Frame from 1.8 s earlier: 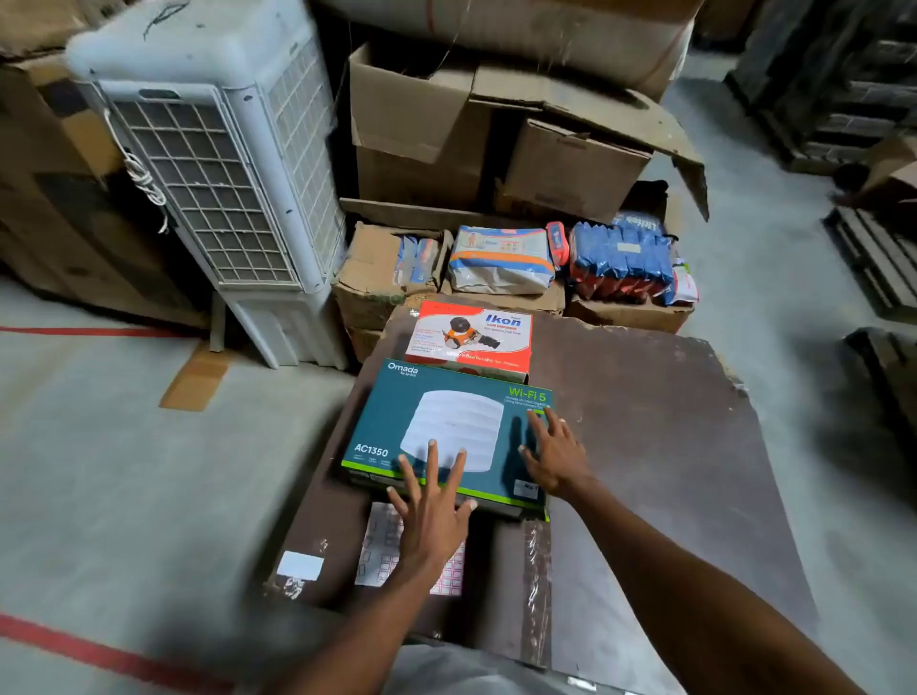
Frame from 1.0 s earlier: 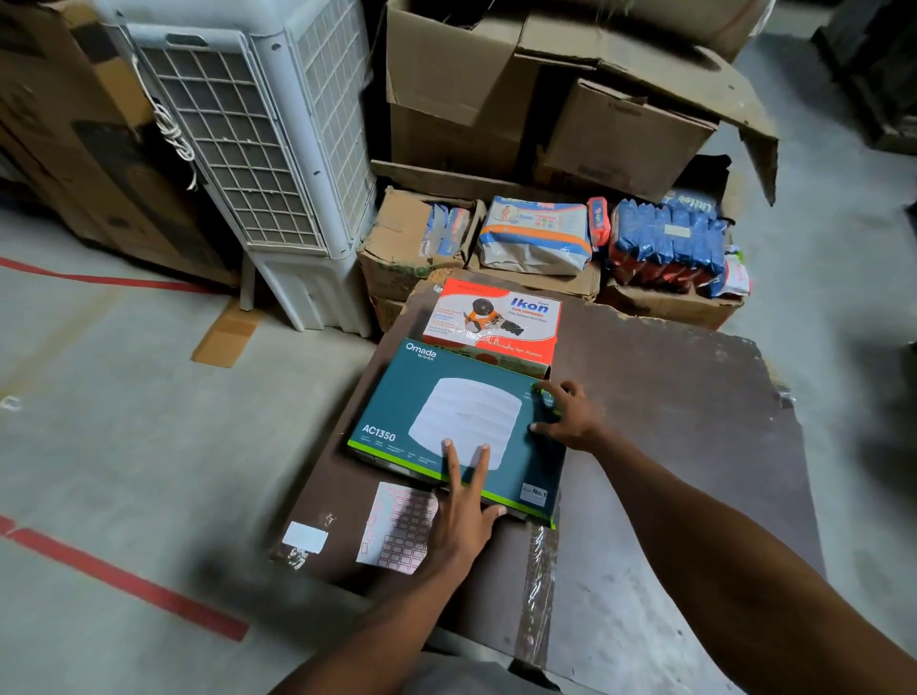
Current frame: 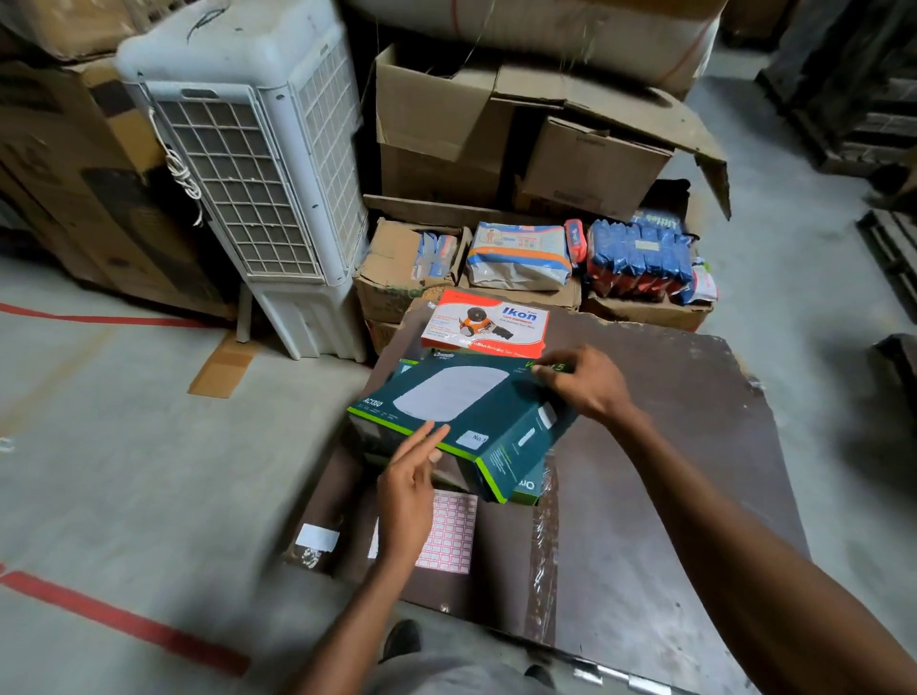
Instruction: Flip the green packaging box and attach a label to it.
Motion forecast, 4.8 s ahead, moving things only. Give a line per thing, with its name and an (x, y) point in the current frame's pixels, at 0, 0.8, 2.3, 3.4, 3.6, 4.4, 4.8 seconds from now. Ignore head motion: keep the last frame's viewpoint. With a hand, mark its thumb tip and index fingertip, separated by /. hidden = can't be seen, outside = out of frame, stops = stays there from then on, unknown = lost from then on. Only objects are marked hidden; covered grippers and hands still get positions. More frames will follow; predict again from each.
green Omada Wi-Fi box: (461, 416) (480, 378) (489, 398) (495, 391) (494, 384) stops
left hand: (423, 458)/(442, 428) (386, 350)/(400, 338) (471, 354)/(490, 326) (494, 344)/(498, 322) stops
right hand: (537, 366)/(534, 367) (571, 311)/(559, 280) (522, 369)/(530, 326) (451, 505)/(440, 501) (413, 534)/(404, 535) (392, 515)/(388, 511) (393, 524)/(393, 508)

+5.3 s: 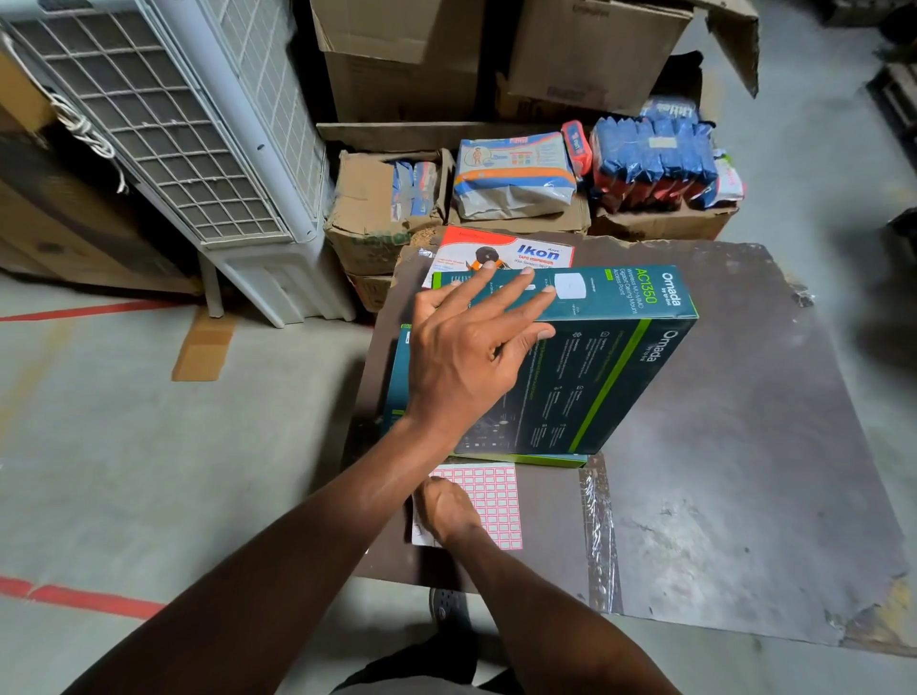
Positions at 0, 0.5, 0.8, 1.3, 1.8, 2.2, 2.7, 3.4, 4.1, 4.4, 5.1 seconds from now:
green Omada Wi-Fi box: (553, 364) (551, 362) (556, 370) (553, 394) (546, 395) (550, 395) (553, 394) (554, 398) (560, 404) (563, 402) (556, 396)
small red and white label: hidden (433, 480) (496, 458) (524, 411) (557, 356) (559, 347) (554, 347) (559, 340) (568, 349) (564, 345) (564, 334)
left hand: (541, 323)/(540, 287) (540, 319)/(540, 285) (541, 321)/(542, 287) (548, 349)/(545, 309) (542, 352)/(542, 310) (546, 347)/(544, 306) (538, 346)/(546, 305) (540, 344)/(545, 325) (540, 352)/(548, 344) (545, 353)/(548, 338) (532, 346)/(536, 311)
right hand: (429, 495)/(427, 496) (426, 472)/(424, 481) (509, 452)/(500, 465) (598, 339)/(597, 329) (572, 358)/(577, 344) (567, 377)/(574, 338) (572, 351)/(570, 330) (584, 351)/(576, 332) (584, 363)/(585, 336) (576, 361)/(572, 329) (586, 363)/(575, 288)

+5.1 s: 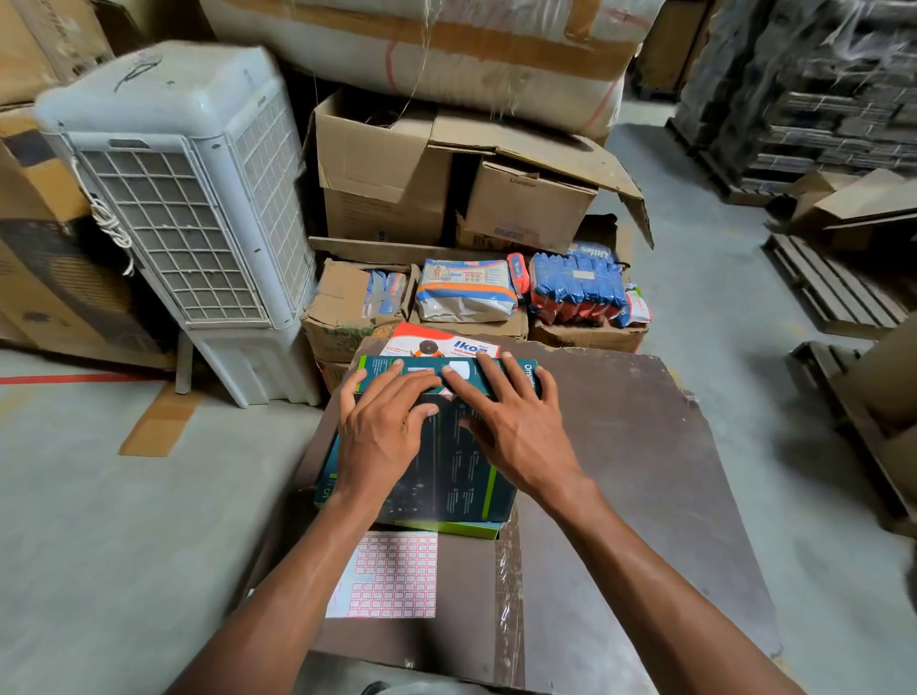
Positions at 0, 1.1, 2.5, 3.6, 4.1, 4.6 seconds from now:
green Omada Wi-Fi box: (441, 440) (454, 418) (437, 455) (444, 434) (458, 434) (459, 428)
left hand: (428, 403)/(431, 376) (436, 420)/(399, 352) (419, 443)/(423, 384) (455, 402)/(422, 320) (445, 383)/(433, 340) (450, 379)/(447, 342)
right hand: (463, 416)/(454, 361) (518, 404)/(501, 341) (450, 451)/(440, 391) (495, 451)/(514, 407) (504, 415)/(539, 363) (485, 388)/(484, 352)

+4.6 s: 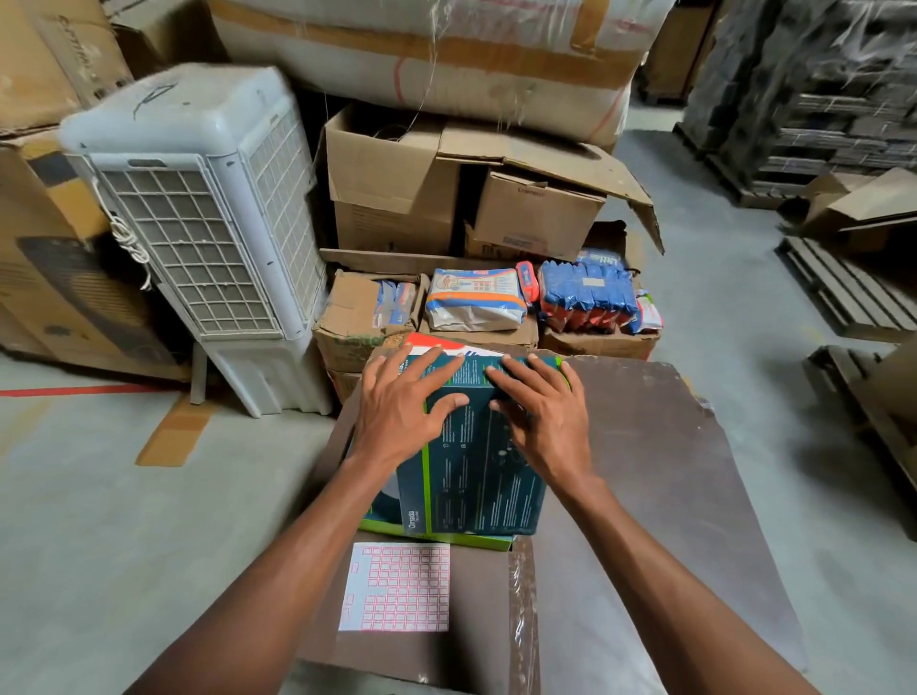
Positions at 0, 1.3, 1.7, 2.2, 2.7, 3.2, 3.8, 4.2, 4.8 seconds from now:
small red and white label: hidden hidden hidden hidden hidden (373, 576) (499, 421) (481, 404) (473, 407)
left hand: (461, 392)/(458, 355) (476, 391)/(480, 366) (475, 398)/(478, 372) (473, 401)/(476, 376) (474, 398)/(477, 373) (473, 401)/(476, 375) (466, 390)/(475, 370) (465, 395)/(475, 376) (462, 403)/(474, 384)
right hand: (496, 401)/(495, 364) (417, 533)/(407, 528) (358, 594)/(351, 592) (369, 596)/(362, 584) (352, 594)/(358, 577) (368, 581)/(366, 584) (499, 423)/(502, 433) (484, 399)/(486, 411) (483, 401)/(487, 414)

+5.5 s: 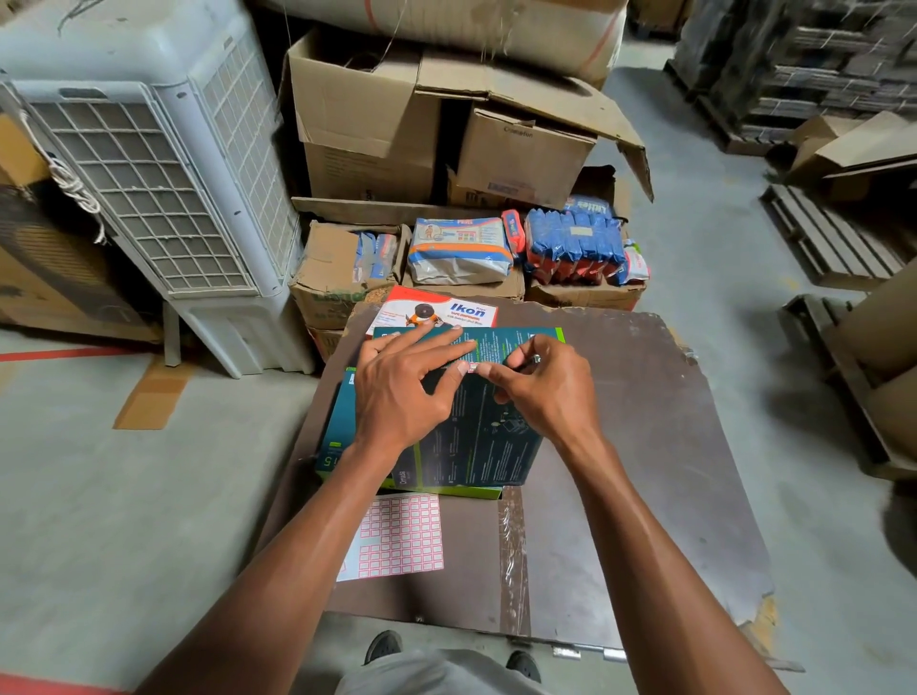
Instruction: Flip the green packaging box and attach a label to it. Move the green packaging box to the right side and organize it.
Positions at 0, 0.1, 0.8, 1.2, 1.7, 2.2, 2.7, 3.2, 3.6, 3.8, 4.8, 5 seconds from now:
green Omada Wi-Fi box: (461, 408) (463, 407) (463, 408) (464, 407) (465, 405) (463, 405) (463, 404) (464, 404) (466, 405) (476, 402) (509, 411) (515, 429)
left hand: (463, 360)/(468, 341) (476, 362)/(469, 340) (452, 355)/(468, 334) (478, 361)/(473, 348) (464, 364)/(468, 350) (465, 358)/(464, 348) (446, 381)/(462, 321) (442, 381)/(451, 308) (447, 381)/(443, 302) (452, 370)/(434, 284) (536, 448)/(532, 354) (526, 467)/(543, 380)
right hand: (481, 360)/(515, 370) (485, 360)/(512, 367) (478, 366)/(482, 352) (491, 378)/(495, 333) (485, 366)/(483, 345) (480, 366)/(475, 349) (501, 379)/(484, 336) (483, 372)/(472, 305) (480, 373)/(470, 305) (499, 372)/(482, 310) (590, 366)/(591, 381) (595, 378)/(600, 388)

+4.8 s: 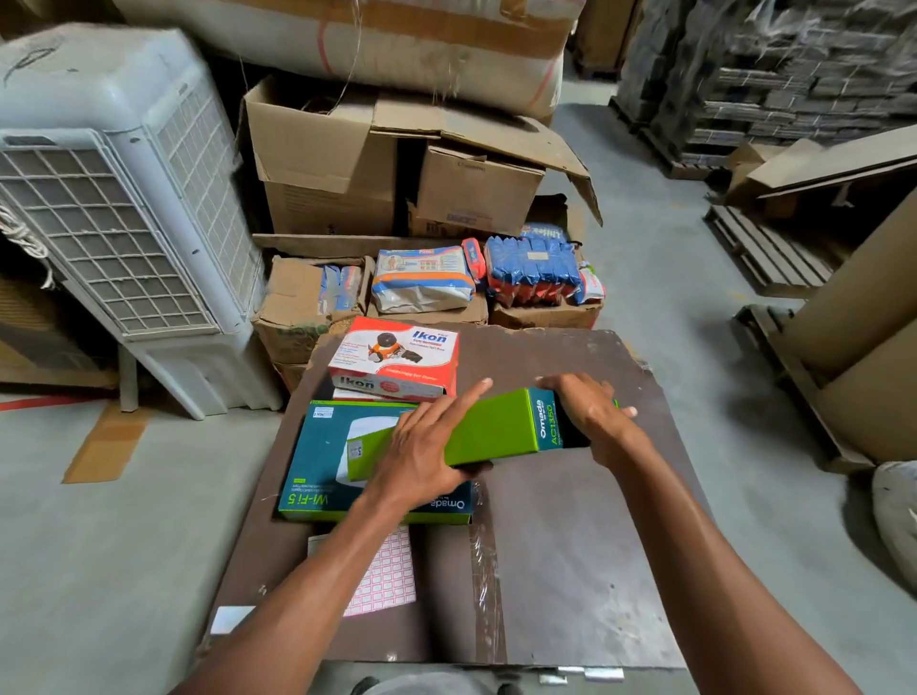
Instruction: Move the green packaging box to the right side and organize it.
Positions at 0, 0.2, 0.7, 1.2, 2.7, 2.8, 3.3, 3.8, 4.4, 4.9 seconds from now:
green Omada Wi-Fi box: (466, 433) (473, 450) (462, 458) (471, 452) (546, 454) (569, 452) (612, 468) (615, 462) (636, 449) (637, 450)
left hand: (493, 467)/(481, 376) (486, 488)/(495, 400) (388, 411)/(402, 416) (394, 450)/(395, 470) (516, 482)/(475, 421) (540, 477)/(500, 417) (592, 494)/(551, 449) (598, 493)/(567, 439) (616, 477)/(586, 426) (614, 477)/(586, 427)
right hand: (541, 384)/(544, 398) (546, 395)/(551, 405) (554, 386)/(555, 394) (548, 388)/(560, 387) (581, 466)/(609, 413) (604, 465)/(628, 413) (645, 474)/(656, 432) (645, 468)/(654, 428) (667, 454)/(674, 414) (667, 454)/(674, 414)

